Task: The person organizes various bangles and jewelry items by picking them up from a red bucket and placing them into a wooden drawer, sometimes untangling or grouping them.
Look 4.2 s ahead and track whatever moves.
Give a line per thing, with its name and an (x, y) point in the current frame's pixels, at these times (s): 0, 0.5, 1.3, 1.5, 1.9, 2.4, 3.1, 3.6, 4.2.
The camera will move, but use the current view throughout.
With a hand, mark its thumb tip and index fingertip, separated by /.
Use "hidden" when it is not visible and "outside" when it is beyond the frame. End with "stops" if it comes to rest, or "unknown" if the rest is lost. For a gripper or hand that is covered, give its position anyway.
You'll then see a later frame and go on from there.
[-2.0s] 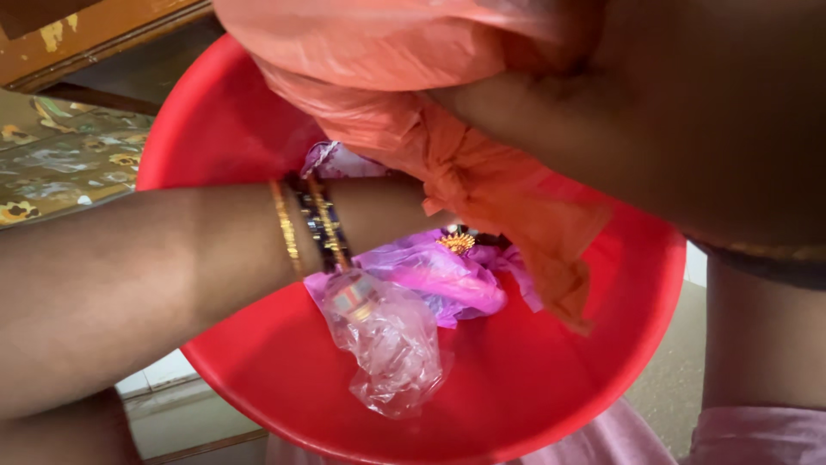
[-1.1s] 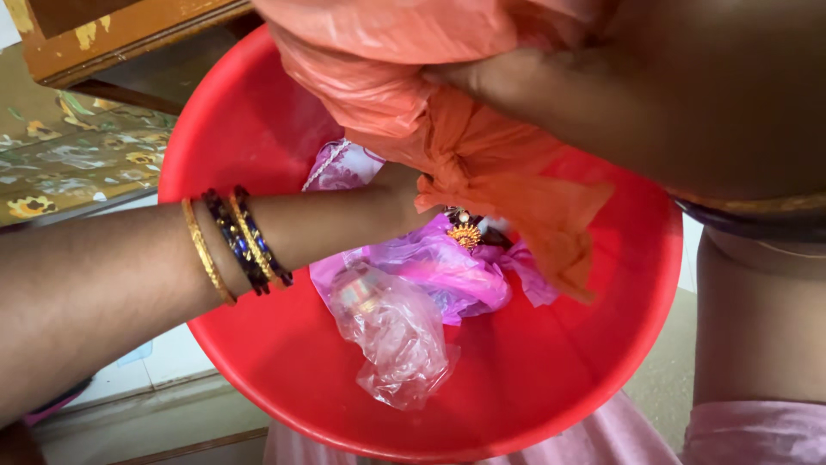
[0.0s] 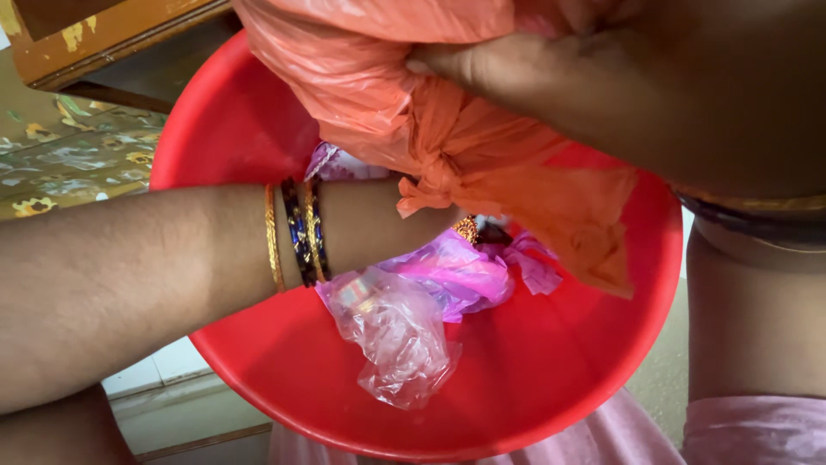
knotted orange plastic bag: (419, 103) (428, 112) (528, 96) (534, 91) (538, 88) (541, 111) (455, 133) (462, 135) (501, 146)
tangle of red threads, green beads and silver bangles: hidden hidden (408, 252) (403, 254) (404, 259) (384, 300) (321, 360) (186, 359) (357, 283)
left hand: (443, 225)/(460, 231) (455, 207)/(459, 195) (369, 248)/(375, 247) (365, 245)/(372, 249) (362, 254)/(376, 258) (311, 292)/(343, 288) (246, 352)/(273, 351) (120, 312)/(119, 335) (315, 249)/(333, 242)
right hand: (499, 65)/(543, 78) (484, 73)/(532, 66) (548, 58)/(558, 73) (559, 49)/(559, 74) (574, 35)/(565, 66) (569, 52)/(565, 70) (472, 166)/(488, 94) (470, 163)/(518, 109) (525, 181)/(515, 110)

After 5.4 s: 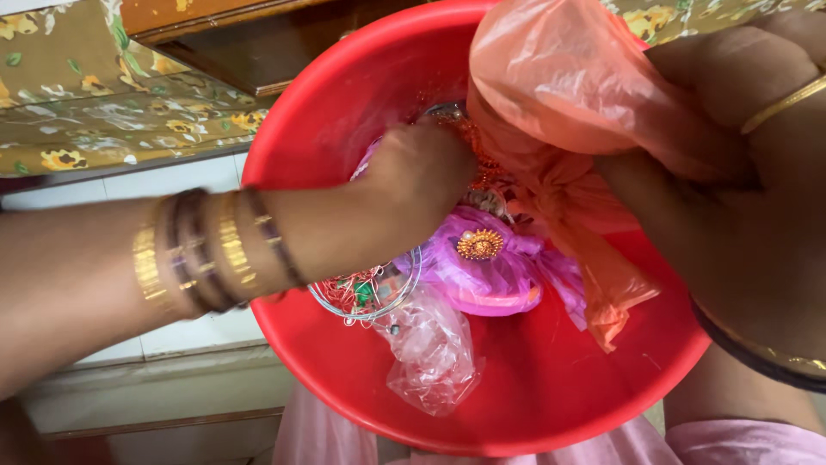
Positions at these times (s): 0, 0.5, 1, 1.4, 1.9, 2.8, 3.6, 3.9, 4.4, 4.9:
knotted orange plastic bag: (574, 123) (539, 137) (471, 207) (418, 258) (356, 300) stops
cream string: (484, 203) (410, 175) (375, 214) (371, 251) (454, 194) (482, 207) (414, 234) (508, 256) (507, 257) (517, 215)
left hand: (423, 183)/(431, 178) (346, 124)/(357, 136) (136, 91)/(183, 56) outside/(143, 104) outside outside/(27, 67) outside (226, 299)/(166, 235) (397, 296)/(420, 262) (346, 238)/(366, 215)
right hand: (614, 159)/(655, 94) (626, 157)/(652, 104) (568, 203)/(575, 146) (489, 241)/(465, 189) (597, 214)/(587, 194) (672, 307)/(656, 253) (433, 264)/(426, 231) (556, 305)/(508, 255) (547, 267)/(532, 247) (621, 181)/(614, 192)

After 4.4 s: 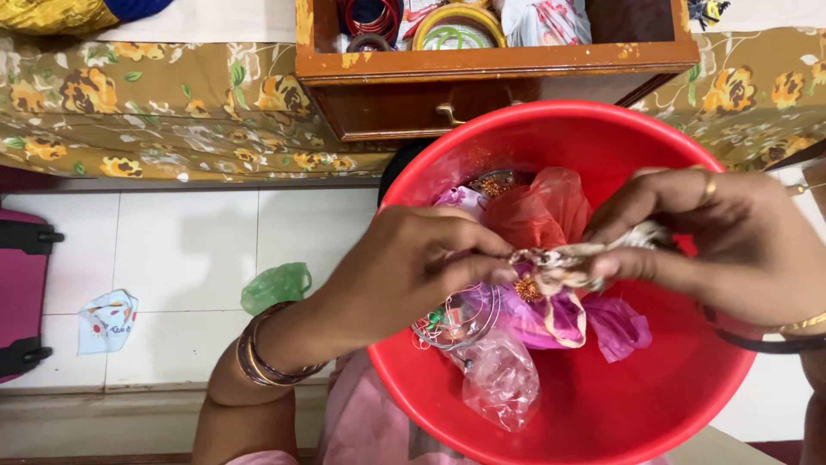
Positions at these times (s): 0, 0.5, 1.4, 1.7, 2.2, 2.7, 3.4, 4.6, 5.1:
cream string: (563, 269) (571, 237) (608, 234) (644, 206) (615, 232) (599, 241) (571, 248) (535, 226) (561, 245)
left hand: (488, 276)/(507, 253) (468, 217)/(484, 203) (429, 168)/(441, 186) (356, 153)/(369, 176) (360, 143)/(384, 160) (355, 138)/(367, 153) (523, 248)/(531, 224) (512, 224)/(513, 211) (529, 259)/(540, 219)
right hand: (609, 268)/(601, 250) (662, 216)/(656, 223) (642, 286)/(634, 268) (734, 249)/(726, 257) (697, 252)/(683, 236) (694, 245)/(691, 241) (630, 248)/(623, 210) (639, 252)/(661, 216) (595, 249)/(590, 224)

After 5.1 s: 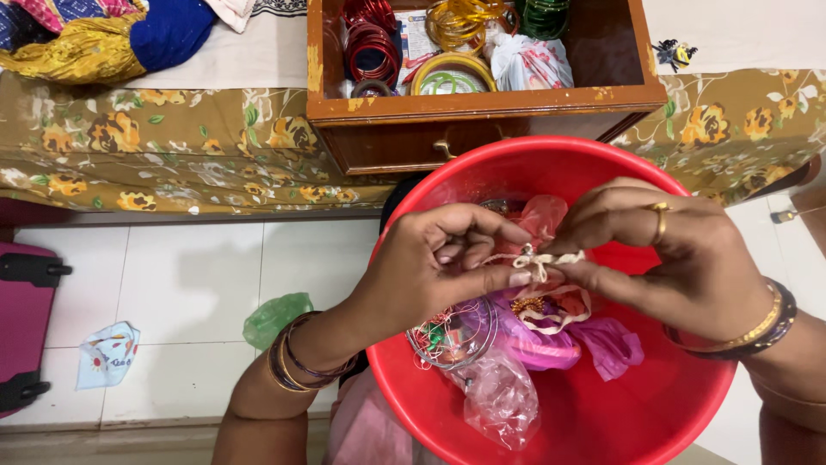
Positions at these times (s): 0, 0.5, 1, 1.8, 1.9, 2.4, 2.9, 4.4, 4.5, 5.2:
red plastic bucket: (551, 307) (551, 307) (551, 307) (588, 313) (592, 315) (701, 319) (705, 276) (613, 293) stops
cream string: (539, 267) (556, 262) (586, 243) (514, 291) (514, 291) (514, 291) (514, 291) (514, 291) (514, 291) hidden
wooden drawer: (481, 71) (481, 71) (481, 71) (481, 71) (481, 71) (481, 71) (481, 71) (513, 52) (507, 54) (486, 97)
left hand: (515, 283)/(523, 246) (503, 260)/(491, 267) (396, 188)/(400, 206) (334, 128)/(355, 172) (340, 133)/(361, 163) (358, 132)/(361, 145) (387, 106)/(384, 144) (422, 73)/(402, 86) (421, 78)/(404, 91) (397, 186)/(390, 193)
right hand: (575, 273)/(568, 249) (596, 264)/(586, 250) (620, 230)/(630, 223) (720, 258)/(705, 251) (727, 269)/(712, 261) (768, 340)/(756, 326) (792, 357)/(796, 338) (614, 158)/(697, 126) (576, 146)/(647, 107) (535, 205)/(592, 195)

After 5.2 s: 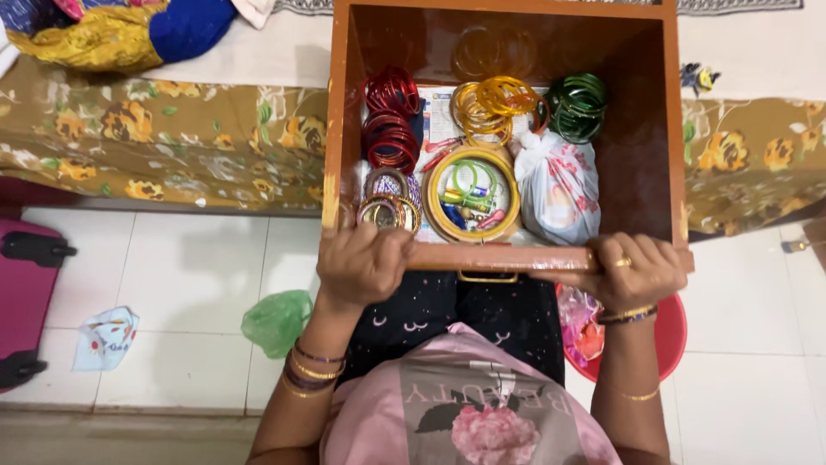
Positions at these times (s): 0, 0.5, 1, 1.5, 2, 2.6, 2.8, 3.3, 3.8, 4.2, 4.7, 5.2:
wooden drawer: (503, 142) (502, 189) (511, 190) (497, 189) stops
left hand: (405, 234)/(398, 241) (411, 296)/(400, 295) (462, 226)/(461, 236) (512, 78)/(560, 132) (504, 105)/(527, 116) (420, 40)/(454, 21) (406, 48)/(431, 12) (379, 27)/(362, 9) (351, 18)/(330, 12) (333, 17)/(306, 7) (533, 131)/(526, 57) (537, 151)/(541, 70)
right hand: (541, 254)/(599, 253) (541, 311)/(581, 306) (549, 340)/(581, 283) (535, 144)/(562, 96) (560, 127)/(562, 122) (593, 111)/(600, 110) (592, 113)/(599, 112) (574, 136)/(581, 132) (608, 114)/(612, 111) (622, 107)/(626, 108) (563, 141)/(569, 136) (549, 150)/(556, 143)

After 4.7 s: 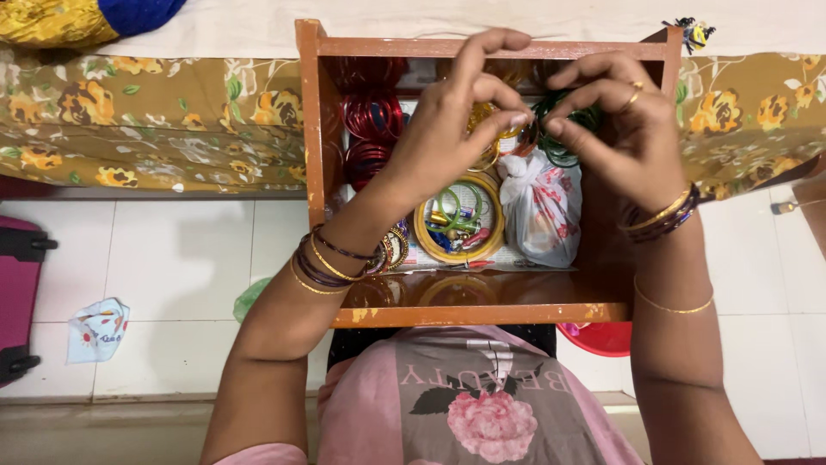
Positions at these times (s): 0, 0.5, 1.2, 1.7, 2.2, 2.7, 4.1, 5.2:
bunch of yellow bangles: (497, 129) (497, 129) (497, 129) (497, 129) (497, 129) (497, 129) (472, 122) (513, 118)
left hand: (525, 113)/(517, 31) (529, 134)/(533, 45) (490, 141)/(507, 105) (469, 161)/(480, 116) (533, 121)/(540, 60) (503, 134)/(503, 133) (455, 132)/(450, 131) (476, 147)/(470, 146)
right hand: (558, 123)/(564, 118) (543, 133)/(550, 126) (632, 84)/(635, 83) (618, 86)/(619, 96) (568, 109)/(568, 108) (587, 91)/(587, 88) (466, 155)/(476, 112) (523, 124)/(531, 81)

